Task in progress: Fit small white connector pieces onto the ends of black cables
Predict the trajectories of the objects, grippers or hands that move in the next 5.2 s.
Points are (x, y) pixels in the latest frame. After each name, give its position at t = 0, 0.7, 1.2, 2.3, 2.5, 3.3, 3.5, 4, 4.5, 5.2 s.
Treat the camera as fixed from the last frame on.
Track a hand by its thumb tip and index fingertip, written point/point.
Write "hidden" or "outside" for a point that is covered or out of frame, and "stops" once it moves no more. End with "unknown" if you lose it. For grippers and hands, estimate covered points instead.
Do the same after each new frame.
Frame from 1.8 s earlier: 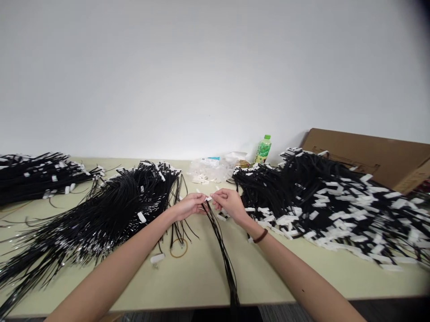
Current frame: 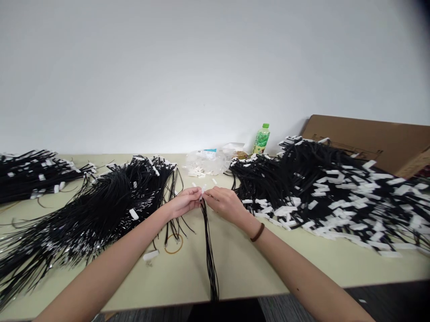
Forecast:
right hand: (207, 198)/(206, 200) (221, 182)/(214, 183) (270, 157)/(267, 154) (214, 191)/(219, 197) (213, 191)/(218, 197) (214, 192)/(217, 197) (213, 191)/(216, 196) (211, 194)/(212, 199) (213, 193)/(212, 200) (207, 200)/(204, 202)

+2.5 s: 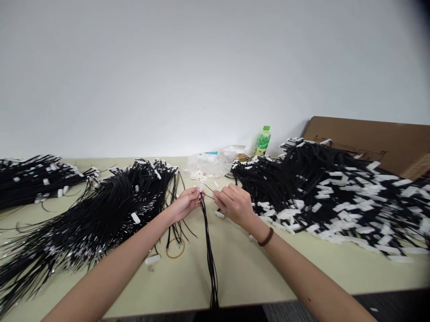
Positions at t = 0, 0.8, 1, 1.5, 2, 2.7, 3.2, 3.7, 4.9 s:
right hand: (215, 194)/(220, 200) (215, 195)/(218, 200) (214, 194)/(218, 199) (213, 197)/(213, 202) (214, 196)/(214, 203) (209, 203)/(205, 205) (219, 187)/(214, 187) (247, 170)/(244, 160) (220, 190)/(225, 198)

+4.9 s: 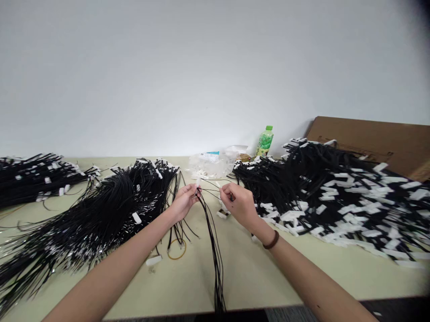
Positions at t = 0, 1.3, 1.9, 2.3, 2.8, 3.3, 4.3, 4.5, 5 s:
small white connector: (198, 183) (198, 183) (198, 182) (199, 184) (206, 187) (207, 189) (210, 192) (210, 192) (204, 187)
left hand: (199, 185)/(200, 188) (199, 185)/(200, 188) (200, 187)/(200, 189) (201, 187)/(201, 190) (206, 190)/(206, 195) (207, 191)/(207, 197) (210, 195)/(209, 201) (210, 195)/(209, 201) (204, 189)/(204, 194)
right hand: (223, 190)/(227, 199) (222, 191)/(227, 199) (222, 190)/(227, 196) (220, 191)/(222, 192) (218, 193)/(218, 197) (218, 193)/(219, 199) (218, 195)/(217, 201) (217, 194)/(217, 200) (215, 199)/(211, 198)

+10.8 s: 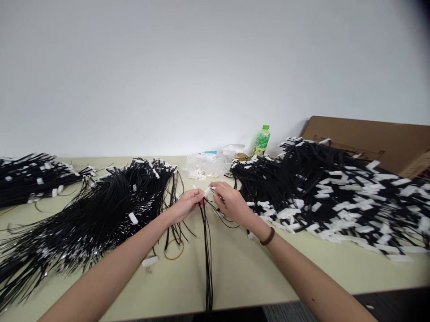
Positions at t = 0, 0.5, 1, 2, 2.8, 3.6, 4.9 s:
small white connector: (207, 191) (203, 187) (205, 187) (203, 186) stops
left hand: (206, 193)/(205, 200) (202, 189)/(203, 193) (203, 190)/(203, 195) (203, 189)/(203, 193) stops
right hand: (215, 194)/(213, 199) (211, 199)/(205, 197) (208, 200)/(204, 203) (255, 165)/(252, 157) (224, 187)/(225, 195) stops

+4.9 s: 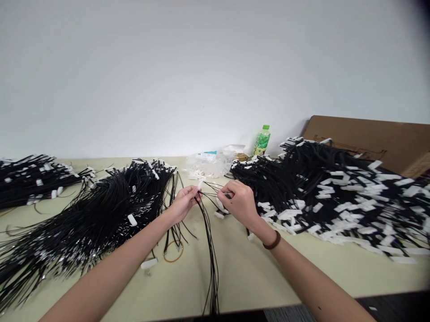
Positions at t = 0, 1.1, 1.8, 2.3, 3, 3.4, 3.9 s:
right hand: (224, 191)/(225, 198) (221, 193)/(222, 199) (219, 195)/(221, 201) (218, 196)/(219, 202) (216, 196)/(218, 202) stops

